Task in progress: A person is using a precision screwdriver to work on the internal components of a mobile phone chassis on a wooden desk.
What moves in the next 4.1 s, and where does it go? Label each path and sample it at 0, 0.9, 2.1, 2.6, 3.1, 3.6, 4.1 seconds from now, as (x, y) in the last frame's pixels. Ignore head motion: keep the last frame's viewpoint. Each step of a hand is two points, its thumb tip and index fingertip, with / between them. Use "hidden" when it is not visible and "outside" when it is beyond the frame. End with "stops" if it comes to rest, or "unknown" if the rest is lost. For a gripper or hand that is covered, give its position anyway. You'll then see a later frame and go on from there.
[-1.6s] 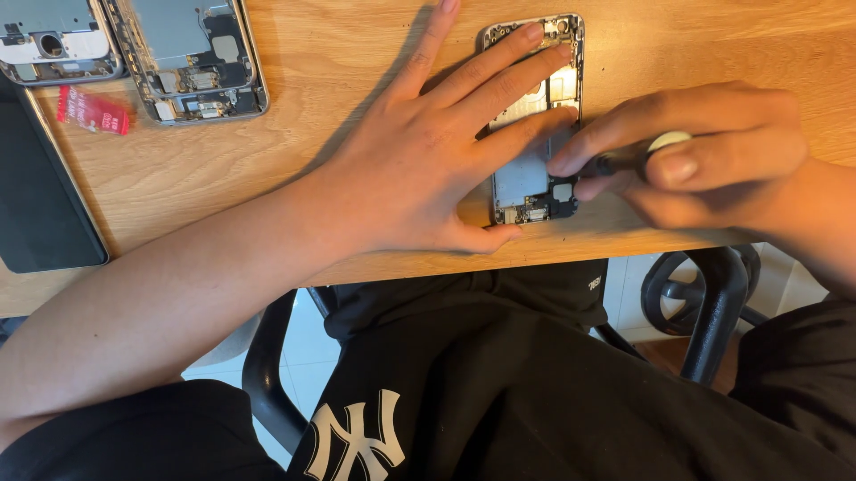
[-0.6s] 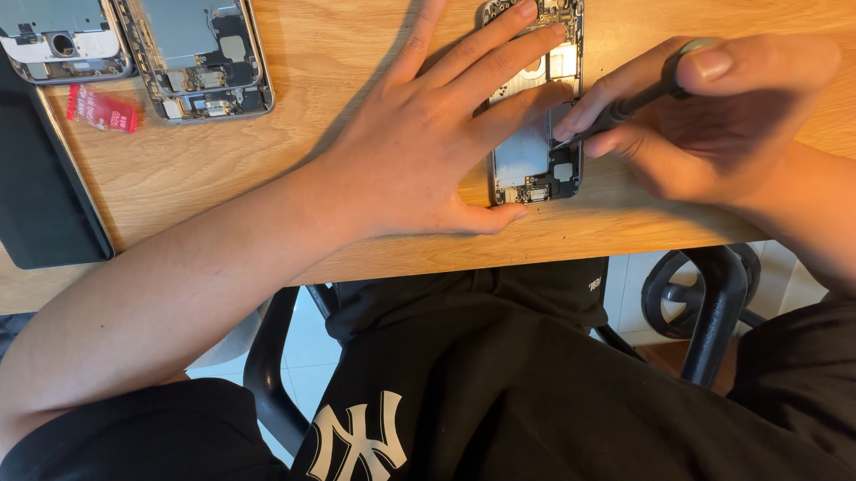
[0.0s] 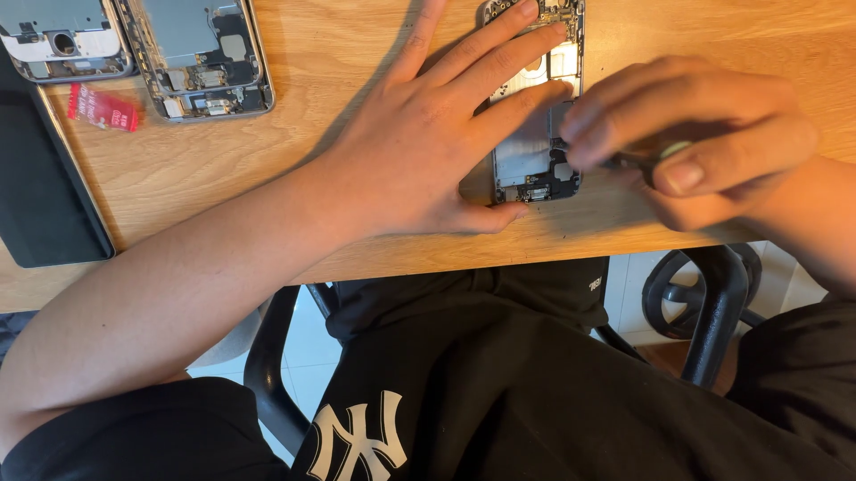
black precision screwdriver: (634, 162) (637, 101) (637, 131) (697, 79) (667, 125) (664, 126) (665, 136)
left hand: (524, 211)/(559, 85) (533, 188)/(520, 115) (529, 187)/(539, 115) (547, 141)/(541, 130) (532, 166)/(541, 136) (529, 179)/(551, 163) (530, 186)/(552, 168)
right hand: (634, 194)/(660, 178) (604, 136)/(677, 50) (668, 159)/(613, 133) (633, 113)/(604, 103) (634, 145)/(615, 111) (638, 152)/(609, 115) (650, 162)/(635, 130)

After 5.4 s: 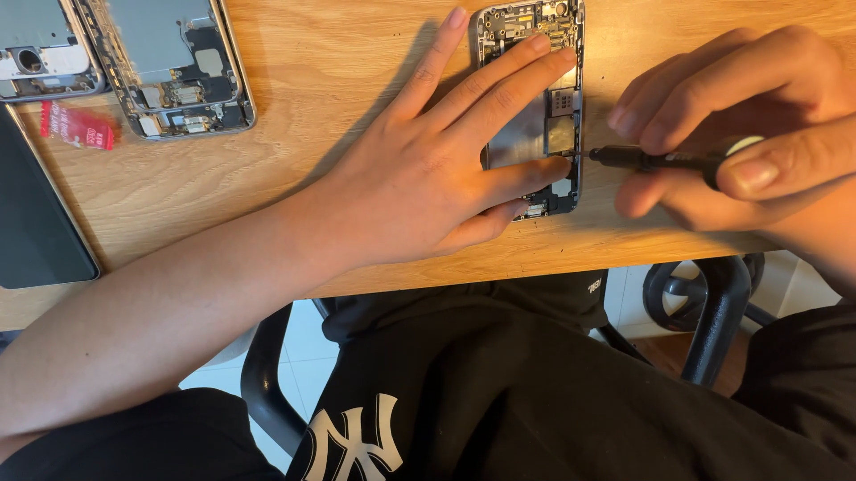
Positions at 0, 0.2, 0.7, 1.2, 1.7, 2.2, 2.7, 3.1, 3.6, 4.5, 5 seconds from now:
black precision screwdriver: (669, 162) (669, 154) (659, 177) (662, 165) (679, 115) (709, 76) (647, 150) (643, 165) (647, 205) (625, 209) (627, 153)
left hand: (530, 196)/(565, 169) (532, 191)/(557, 173) (531, 197)/(578, 156) (534, 196)/(567, 168) (535, 187)/(548, 165) (550, 143)/(535, 132) (512, 154)/(539, 129) (514, 167)/(536, 151) (505, 173)/(548, 145) (505, 164)/(539, 149) (507, 171)/(549, 150)
right hand: (693, 182)/(674, 153) (635, 164)/(728, 163) (659, 225)/(699, 204) (626, 179)/(711, 179) (644, 159)/(703, 73) (639, 105)/(628, 89) (620, 177)/(619, 144) (647, 191)/(590, 152) (692, 242)/(622, 213) (641, 245)/(669, 229) (618, 176)/(619, 159)

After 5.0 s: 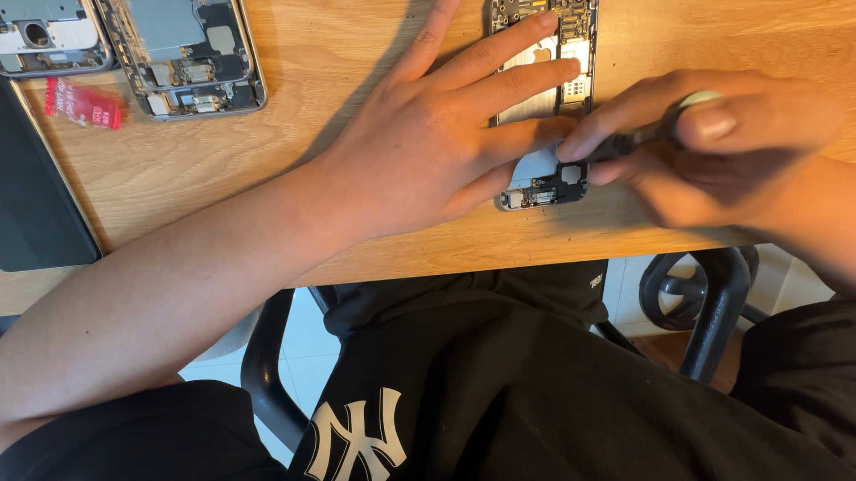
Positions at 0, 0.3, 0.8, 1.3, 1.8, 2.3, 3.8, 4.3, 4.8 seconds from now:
black precision screwdriver: (639, 138) (696, 98) (642, 133) (643, 147) (707, 81) (646, 160) (607, 205) (613, 192) (667, 98)
left hand: (517, 159)/(560, 136) (536, 171)/(570, 131) (529, 167)/(551, 140) (528, 163)/(541, 139) (557, 151)/(549, 145) (521, 101)/(535, 101) (517, 148)/(531, 145) (511, 150)/(541, 141) (537, 165)/(553, 143)
right hand: (629, 162)/(633, 143) (637, 135)/(612, 95) (623, 172)/(677, 125) (615, 176)/(657, 152) (645, 124)/(610, 97) (656, 185)/(616, 160) (609, 241)/(660, 240) (655, 228)/(623, 204) (617, 135)/(620, 97)

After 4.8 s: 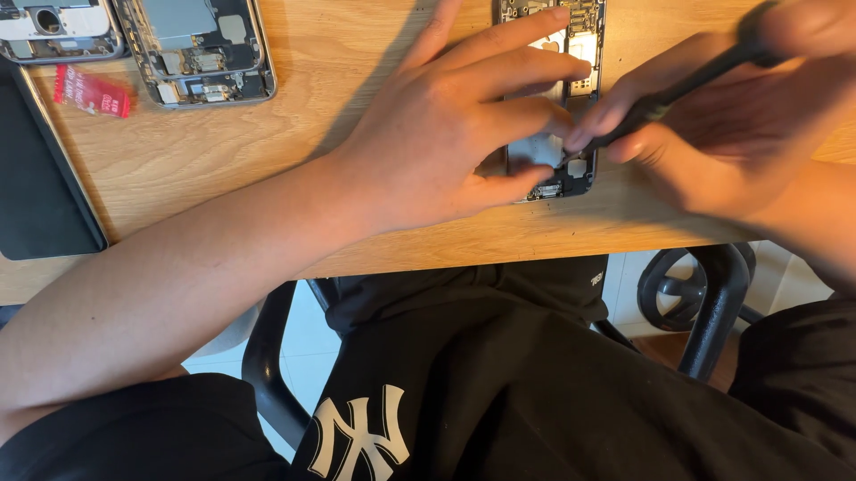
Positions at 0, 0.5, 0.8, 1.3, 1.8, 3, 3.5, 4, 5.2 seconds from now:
black precision screwdriver: (669, 95) (639, 127) (623, 130) (626, 132) (632, 138) (621, 197) (672, 125) (624, 155) (625, 190)
left hand: (540, 161)/(557, 138) (528, 148)/(543, 146) (532, 149)/(551, 143) (530, 151)/(550, 148) (528, 154)/(540, 147) (525, 148)/(536, 143) (536, 176)/(542, 158) (525, 170)/(530, 164) (522, 172)/(538, 154)
right hand: (620, 131)/(623, 94) (603, 177)/(694, 86) (598, 176)/(679, 97) (598, 181)/(679, 95) (600, 185)/(687, 107) (647, 230)/(586, 193) (623, 149)/(588, 145) (610, 180)/(661, 152) (661, 230)/(671, 204)

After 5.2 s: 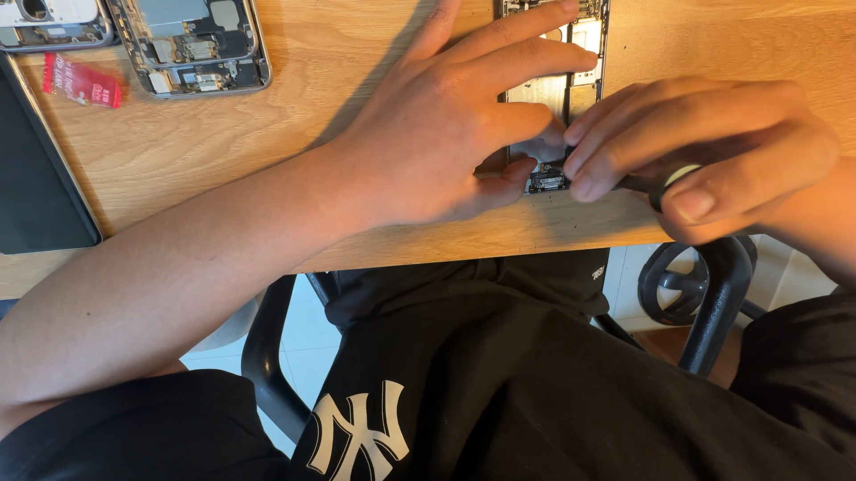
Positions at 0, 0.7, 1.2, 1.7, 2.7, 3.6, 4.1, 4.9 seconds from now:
black precision screwdriver: (631, 182) (627, 139) (623, 97) (684, 274) (587, 279) (592, 280) (656, 308) (717, 222)
open phone chassis with Apple logo: (551, 81) (551, 82) (553, 84) (551, 83) (554, 87) (547, 89) (536, 86) (533, 75)
small black phone speaker module: (577, 167) (577, 167) (577, 167) (577, 167) (577, 167) (581, 155) (570, 163) (593, 125)
left hand: (525, 165)/(542, 146) (533, 166)/(538, 156) (529, 158)/(546, 137) (530, 164)/(552, 144) (551, 165)/(545, 165) (563, 171)/(544, 181) (536, 164)/(523, 168) (569, 80)/(578, 94)
right hand: (668, 222)/(680, 196) (646, 149)/(612, 139) (600, 140)/(688, 35) (738, 362)/(615, 238) (602, 375)/(582, 284) (611, 328)/(592, 338) (730, 396)/(628, 290) (661, 129)/(620, 142)

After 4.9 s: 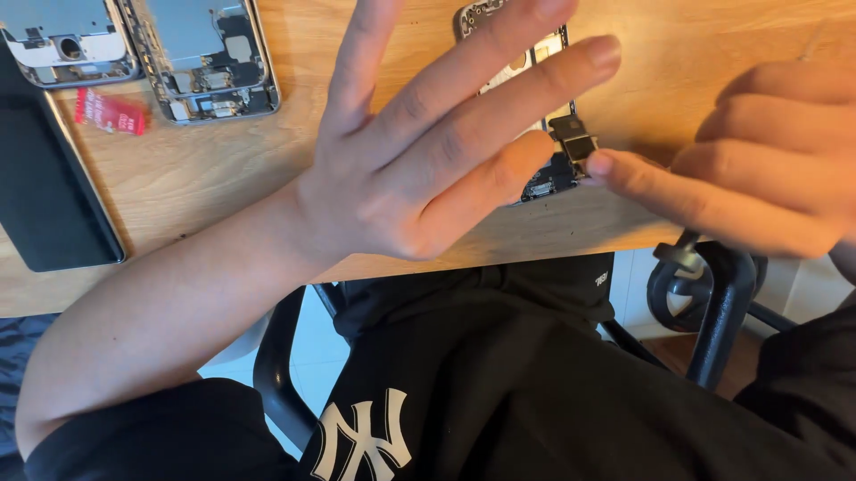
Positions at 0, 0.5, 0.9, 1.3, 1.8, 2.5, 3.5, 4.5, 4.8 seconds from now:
black precision screwdriver: (695, 230) (740, 179) (637, 232) (715, 103) (662, 95) (639, 122) (641, 116) (670, 59) (691, 34)
small black phone speaker module: (574, 143) (587, 141) (563, 129) (543, 152) (537, 154) (536, 156) (538, 156) (537, 137) hidden
left hand: (546, 106)/(557, 117) (583, 193)/(577, 198) (546, 150)/(560, 156) (524, 158)/(528, 183) (520, 162)/(519, 189) (517, 163)/(505, 199) (516, 164)/(505, 200) (515, 154)/(520, 161) (455, 48)/(457, 64)
right hand: (640, 144)/(602, 157) (636, 161)/(593, 169) (630, 267)/(575, 197) (718, 115)/(656, 102) (638, 118)/(650, 81) (621, 148)/(647, 113) (625, 146)/(658, 98) (655, 63)/(665, 26) (697, 44)/(646, 51)

